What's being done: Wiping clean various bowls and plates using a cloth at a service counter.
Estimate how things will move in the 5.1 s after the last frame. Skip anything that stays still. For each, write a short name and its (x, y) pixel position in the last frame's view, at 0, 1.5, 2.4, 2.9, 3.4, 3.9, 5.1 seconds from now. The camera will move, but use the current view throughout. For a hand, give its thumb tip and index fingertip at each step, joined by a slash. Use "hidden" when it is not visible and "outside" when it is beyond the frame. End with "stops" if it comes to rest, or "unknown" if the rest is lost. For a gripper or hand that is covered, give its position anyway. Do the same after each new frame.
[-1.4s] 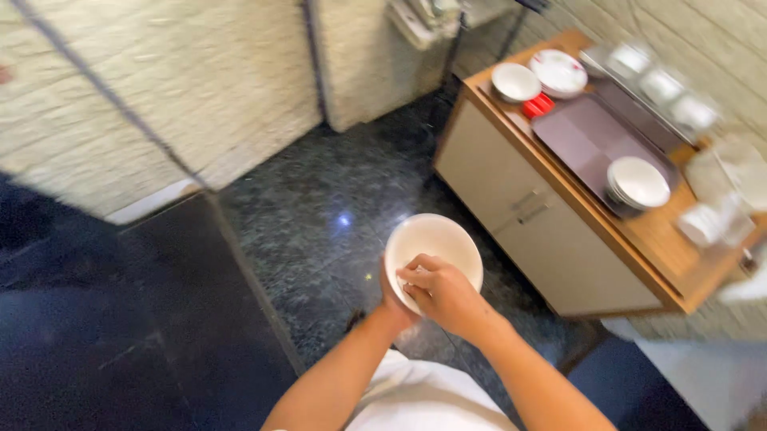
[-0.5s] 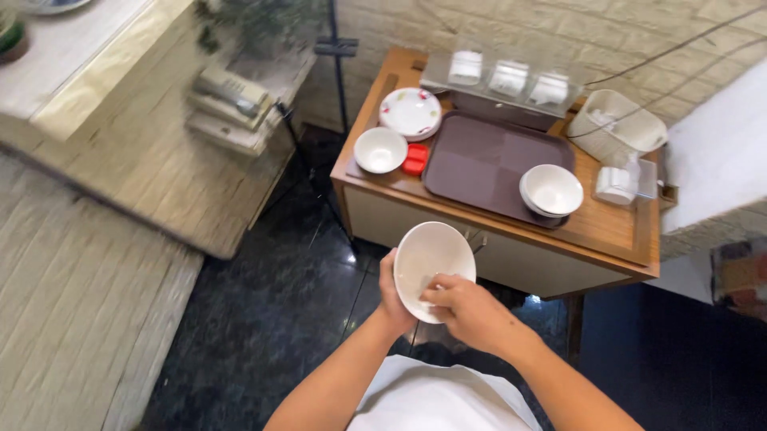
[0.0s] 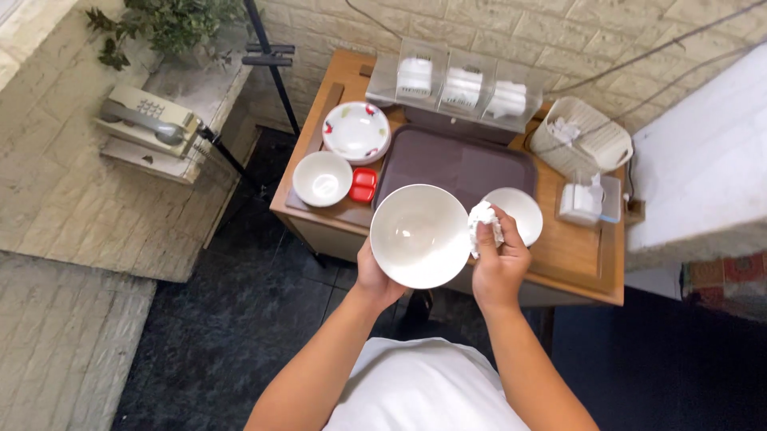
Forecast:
white bowl with rooster pattern: (419, 236) (404, 195) (408, 188) (396, 182) (405, 214) (444, 242) (509, 265)
crumpled white tissue: (483, 224) (424, 107) (427, 93) (412, 109) (433, 135) (511, 235) (556, 265)
left hand: (374, 227)/(417, 220) (412, 132)/(410, 136) (447, 162)/(449, 142) (439, 160)/(436, 129) (441, 193)/(441, 196) (452, 203)/(446, 209) (495, 226)/(486, 223)
right hand: (481, 226)/(485, 210) (428, 102)/(413, 104) (421, 92)/(417, 85) (412, 108)/(409, 91) (427, 137)/(423, 122) (525, 215)/(506, 223) (548, 249)/(552, 261)

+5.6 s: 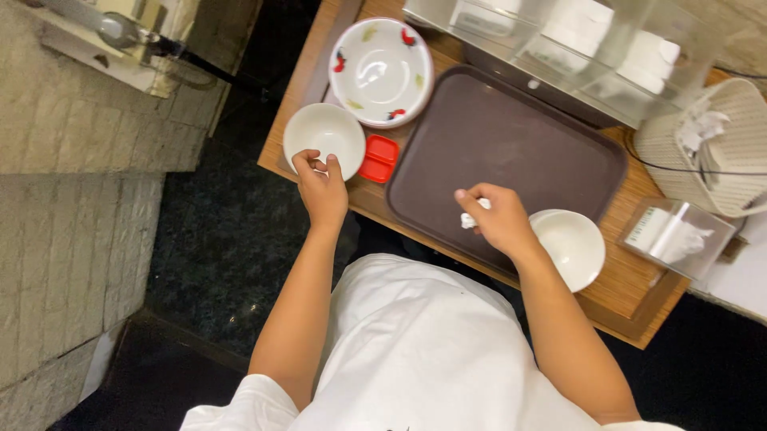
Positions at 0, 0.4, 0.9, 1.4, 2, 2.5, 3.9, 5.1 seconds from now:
white bowl with rooster pattern: (324, 141) (354, 151) (369, 165) (486, 197) (581, 234) (537, 207) (479, 157) (404, 195)
crumpled white tissue: (473, 214) (360, 190) (388, 206) (576, 205) (626, 272) (565, 252) (579, 168) (401, 223)
left hand: (337, 156)/(324, 154) (309, 151)/(304, 142) (282, 145)/(313, 143) (463, 159)/(514, 168) (575, 226)/(625, 233) (530, 195)/(581, 201) (440, 133)/(493, 120) (368, 160)/(373, 165)
right hand: (458, 194)/(462, 210) (349, 167)/(358, 183) (375, 182)/(375, 187) (554, 209)/(568, 183) (603, 290)/(597, 260) (574, 264)/(567, 244) (582, 178)/(581, 160) (388, 219)/(378, 207)

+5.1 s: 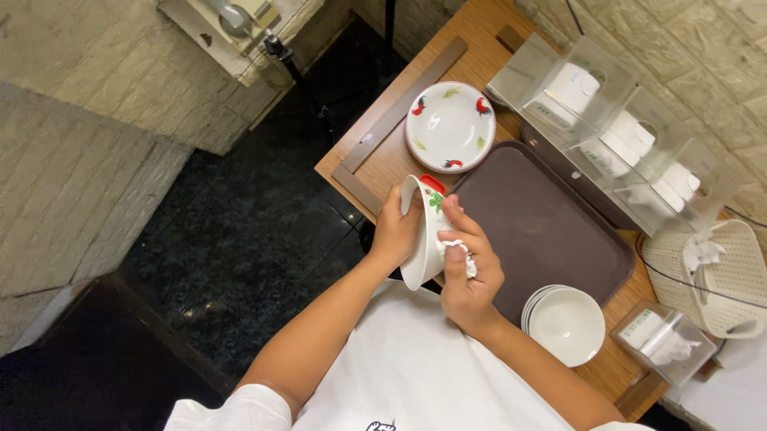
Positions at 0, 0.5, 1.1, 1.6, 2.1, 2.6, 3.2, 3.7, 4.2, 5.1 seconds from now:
white bowl with rooster pattern: (424, 231) (371, 199) (337, 177) (348, 156) (375, 185) (396, 190) (460, 235) (549, 289) (580, 348) (592, 385)
crumpled white tissue: (461, 255) (374, 194) (391, 128) (389, 174) (360, 150) (451, 210) (509, 241) hidden hidden (684, 393)
left hand: (423, 191)/(419, 197) (372, 163)/(368, 167) (380, 150)/(366, 132) (382, 141)/(356, 121) (389, 147)/(404, 134) (409, 168)/(432, 168) (515, 256)/(523, 224) (591, 338)/(608, 309) (638, 365)/(639, 332) (626, 391)/(610, 355)
right hand: (451, 248)/(442, 235) (352, 179)/(363, 178) (369, 111)/(346, 114) (391, 132)/(382, 115) (334, 140)/(335, 132) (423, 184)/(425, 190) (502, 252)/(509, 219) (657, 328)/(658, 303) (663, 398)/(668, 375) (716, 367)/(688, 372)

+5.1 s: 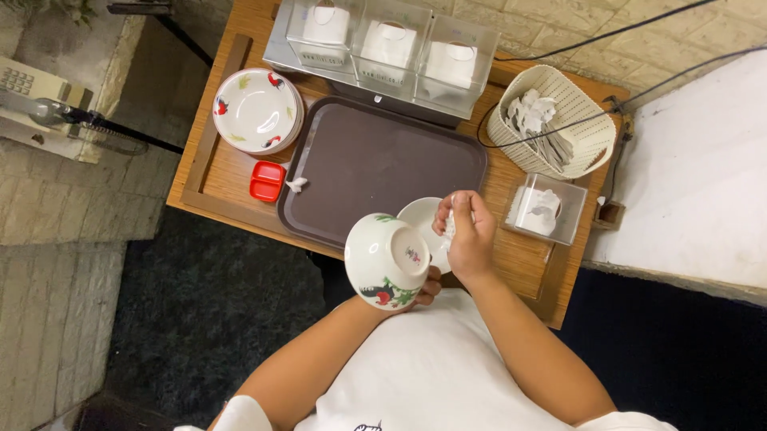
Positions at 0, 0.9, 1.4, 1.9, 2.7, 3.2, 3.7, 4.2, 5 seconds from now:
white bowl with rooster pattern: (387, 261) (267, 317) (245, 225) (288, 202) (422, 247) (426, 240) (423, 244) (429, 238) (429, 238)
crumpled white tissue: (448, 227) (285, 176) (186, 204) (276, 203) hidden hidden hidden (243, 167) (205, 172)
left hand: (401, 251)/(406, 230) (249, 287)/(269, 289) (242, 206)/(255, 199) (320, 209)/(316, 166) (397, 224)/(387, 227) (406, 221)/(393, 223) (333, 202)/(331, 186) (247, 139)/(285, 149) (214, 176)/(214, 166)
right hand: (457, 192)/(446, 209) (281, 178)/(289, 176) (178, 198)/(167, 179) (268, 188)/(263, 159) (453, 257)/(455, 265) (456, 252)/(461, 261) (449, 229)/(452, 252) (230, 163)/(243, 153) (267, 136)/(276, 153)

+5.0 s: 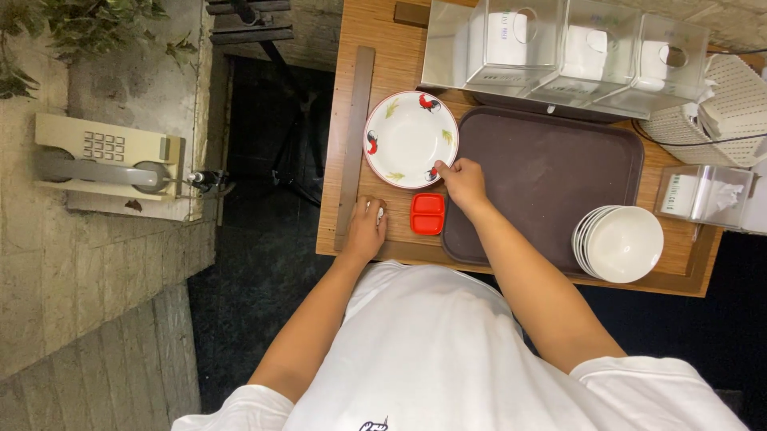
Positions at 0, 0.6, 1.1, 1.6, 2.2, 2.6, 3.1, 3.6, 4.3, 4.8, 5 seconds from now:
shallow rooster plate with red rim: (410, 139) (414, 147) (304, 210) (295, 248) (302, 245) (297, 244) (312, 247) (374, 252) (417, 293) (449, 310) (469, 304)
crumpled white tissue: (380, 214) (386, 225) (386, 225) (365, 207) (369, 207) (367, 207) (375, 222) (385, 286) (440, 322) (480, 348) (495, 340)
left hand: (386, 216)/(384, 205) (380, 201)/(367, 185) (275, 236)/(286, 212) (263, 280)/(275, 255) (269, 272)/(279, 246) (265, 273)/(276, 246) (280, 270)/(288, 248) (336, 279)/(349, 251) (391, 334)/(399, 297) (422, 355)/(422, 316) (440, 343)/(444, 307)
right hand: (437, 162)/(449, 178) (447, 170)/(436, 172) (385, 233)/(384, 209) (388, 235)/(376, 206) (386, 245)/(379, 216) (392, 233)/(382, 218) (372, 237)/(372, 221) (393, 288)/(379, 286) (457, 314)/(445, 314) (487, 357)/(477, 350) (499, 337)/(491, 332)

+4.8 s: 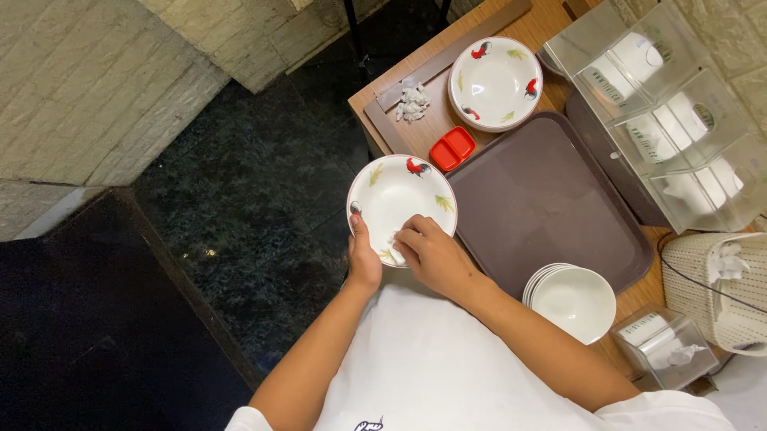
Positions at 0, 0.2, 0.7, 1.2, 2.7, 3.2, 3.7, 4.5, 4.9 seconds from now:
shallow rooster plate with red rim: (401, 210) (419, 222) (442, 234) (430, 198) (482, 234) (453, 220) (454, 237) (460, 259) (426, 281)
crumpled white tissue: (399, 241) (414, 249) (423, 238) (424, 221) (457, 223) (580, 266) (511, 293) (498, 278) (465, 297)
left hand: (350, 215)/(374, 207) (370, 223)/(394, 221) (398, 232)/(419, 226) (404, 213)/(402, 200) (433, 239)/(449, 220) (410, 208)/(424, 204) (492, 247)/(497, 247) (490, 273)/(509, 255) (443, 258)/(469, 275)
right hand: (397, 248)/(396, 238) (421, 245)/(418, 239) (431, 252)/(424, 235) (443, 228)/(437, 213) (458, 244)/(454, 227) (571, 275)/(579, 258) (511, 303)/(522, 292) (497, 296)/(496, 279) (452, 288)/(449, 275)

